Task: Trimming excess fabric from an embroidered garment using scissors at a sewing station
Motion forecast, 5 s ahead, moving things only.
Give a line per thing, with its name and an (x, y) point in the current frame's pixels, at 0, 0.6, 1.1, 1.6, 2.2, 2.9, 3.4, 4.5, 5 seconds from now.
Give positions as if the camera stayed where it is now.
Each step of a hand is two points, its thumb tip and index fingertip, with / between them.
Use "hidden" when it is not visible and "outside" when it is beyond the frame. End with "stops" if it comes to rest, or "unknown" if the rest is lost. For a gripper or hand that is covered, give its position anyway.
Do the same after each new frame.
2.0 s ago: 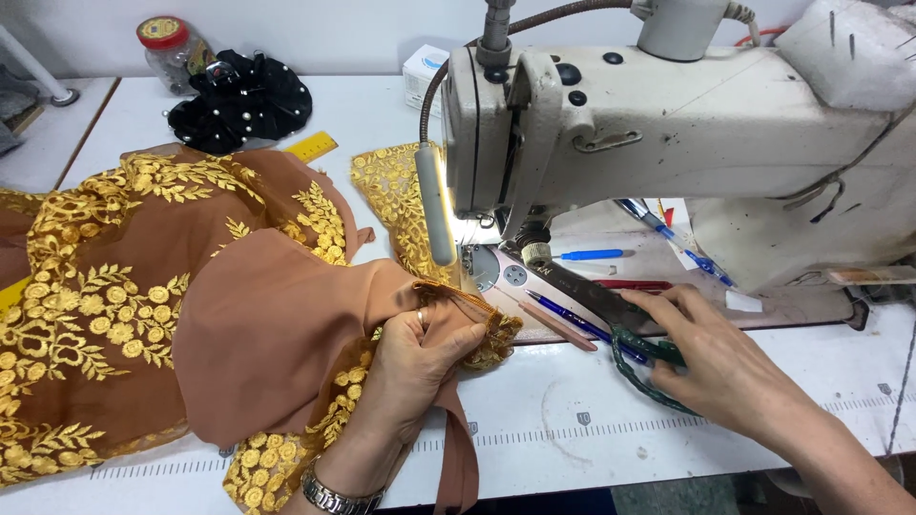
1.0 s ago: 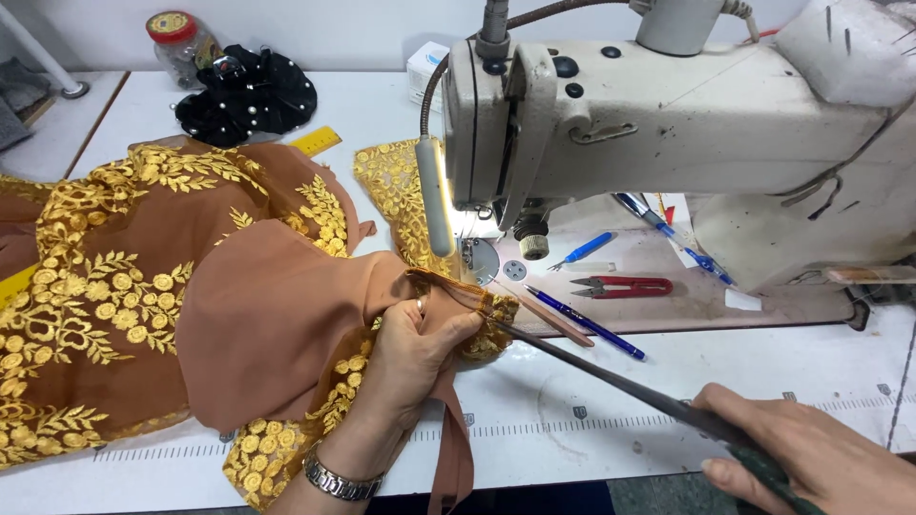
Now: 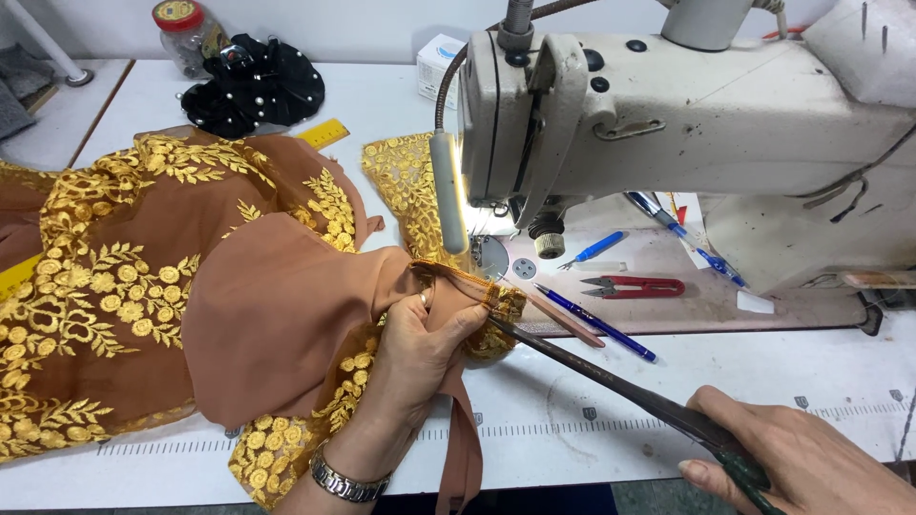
large green-handled tailor's scissors: (661, 408) (657, 405) (658, 411) (667, 389) (668, 388) (668, 389) (658, 381) (651, 373) (656, 374)
left hand: (485, 307)/(486, 299) (483, 306)/(486, 307) (490, 313)/(494, 300) (488, 308)/(484, 318) (489, 309)/(480, 321) (485, 306)/(485, 318) (484, 308)/(488, 305) (480, 297)/(489, 290) (477, 299)/(486, 299)
right hand: (679, 468)/(706, 449) (671, 464)/(697, 450) (676, 466)/(703, 460) (679, 422)/(700, 448) (678, 422)/(705, 438) (669, 425)/(699, 425) (673, 417)/(688, 428) (660, 405)/(667, 416) (657, 408)/(667, 409)

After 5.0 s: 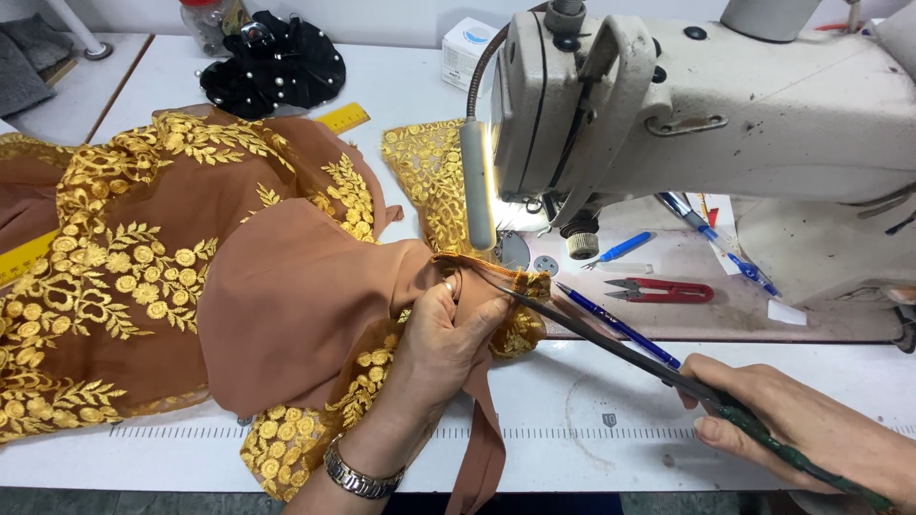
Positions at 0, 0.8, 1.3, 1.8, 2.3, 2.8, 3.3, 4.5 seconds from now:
large green-handled tailor's scissors: (684, 383) (688, 384) (695, 383) (698, 374) (696, 378) (689, 381) (687, 376) (682, 362)
left hand: (504, 298)/(512, 298) (510, 300)/(517, 295) (507, 302)/(510, 304) (505, 301)/(487, 320) (507, 300)/(510, 298) (510, 303)/(512, 293) (499, 293)/(505, 284) (497, 270)/(468, 295)
right hand: (685, 420)/(694, 420) (694, 424)/(711, 423) (699, 423)/(724, 418) (690, 415)/(715, 398) (698, 418)/(723, 417) (697, 421)/(704, 424) (699, 416)/(705, 421) (695, 387)/(677, 406)

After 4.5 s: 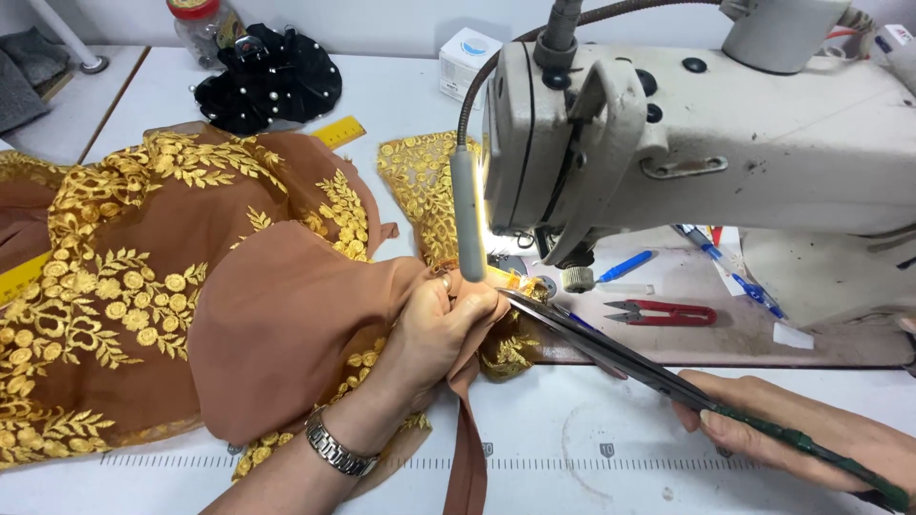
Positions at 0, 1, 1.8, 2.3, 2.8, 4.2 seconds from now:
left hand: (492, 298)/(461, 325) (501, 292)/(461, 312) (499, 299)/(471, 319) (504, 298)/(496, 308) (495, 295)/(468, 315) (500, 300)/(480, 319)
right hand: (697, 419)/(679, 436) (677, 410)/(689, 424) (687, 417)/(696, 424) (681, 413)/(695, 423) (687, 412)/(700, 427) (691, 418)/(696, 430)

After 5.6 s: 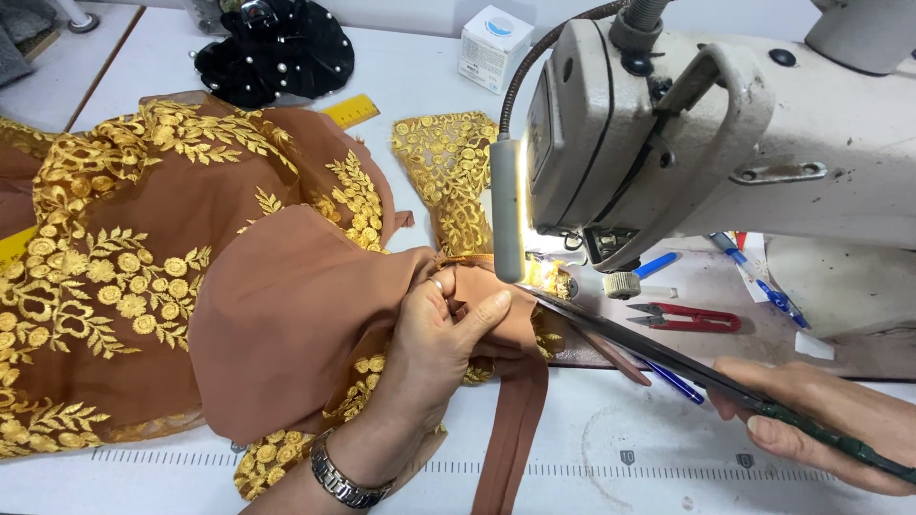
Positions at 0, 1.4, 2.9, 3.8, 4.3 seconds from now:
left hand: (504, 296)/(477, 307) (506, 304)/(477, 316) (506, 309)/(485, 317) (504, 307)/(485, 314) (478, 268)/(468, 315)

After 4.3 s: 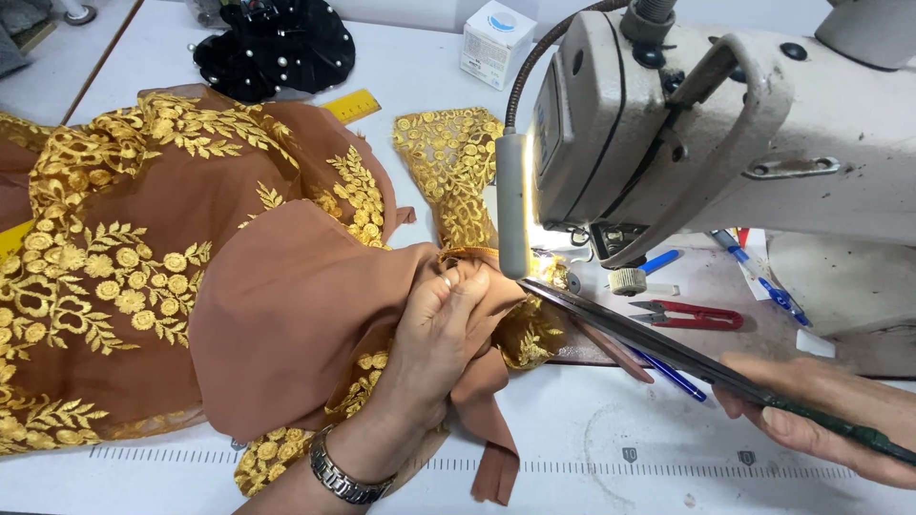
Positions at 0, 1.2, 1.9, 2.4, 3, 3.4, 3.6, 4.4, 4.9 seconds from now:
large green-handled tailor's scissors: (727, 379) (731, 393) (717, 470) (726, 469) (716, 459) (684, 456) (685, 464) (685, 450) (675, 436)
brown garment with gold embroidery: (249, 283) (246, 286) (186, 333) (112, 415) (241, 325) (229, 333) (217, 333) (210, 294) (210, 289)
left hand: (483, 266)/(473, 313) (521, 300)/(477, 322) (426, 348)/(463, 315) (331, 251)/(281, 319) (489, 325)/(519, 338) (428, 348)/(396, 391) (415, 354)/(404, 355) (458, 293)/(413, 328) (466, 324)/(407, 351)
right hand: (750, 413)/(748, 431) (755, 443)/(756, 442) outside outside/(741, 462) outside/(699, 473) (727, 490)/(656, 483) (742, 509)/(675, 513) (733, 492)/(666, 463) (707, 464)/(639, 439)

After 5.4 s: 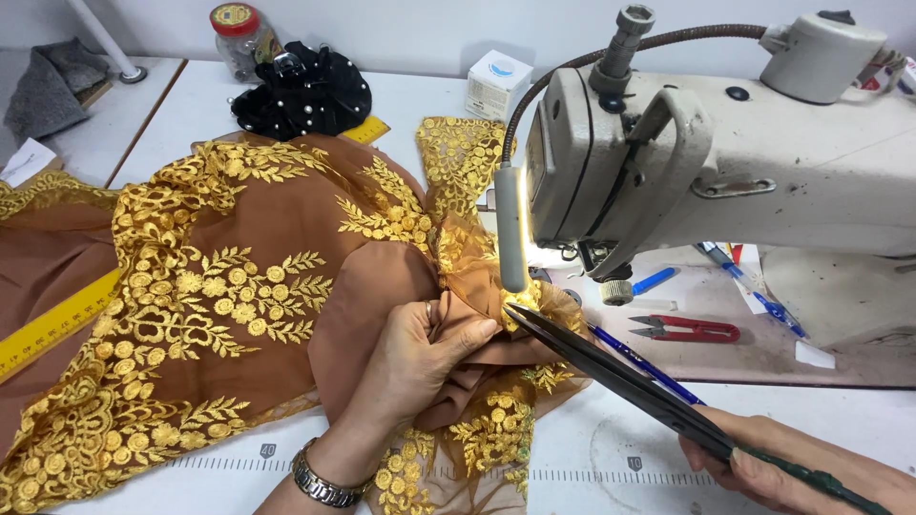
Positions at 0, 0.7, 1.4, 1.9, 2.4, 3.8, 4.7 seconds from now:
large green-handled tailor's scissors: (687, 421) (677, 430) (674, 430) (675, 433) (676, 431) (654, 434) (659, 431)
left hand: (493, 323)/(446, 347) (486, 317)/(459, 339) (488, 322)/(463, 336) (488, 317)/(455, 336) (489, 316)/(457, 334) (488, 318)/(480, 329) (485, 314)/(458, 339)
right hand: (724, 451)/(672, 443) (712, 472)/(706, 494) (702, 467)/(688, 492) (708, 466)/(692, 498) (702, 468)/(692, 496) (660, 488)/(682, 483) (671, 473)/(673, 491)

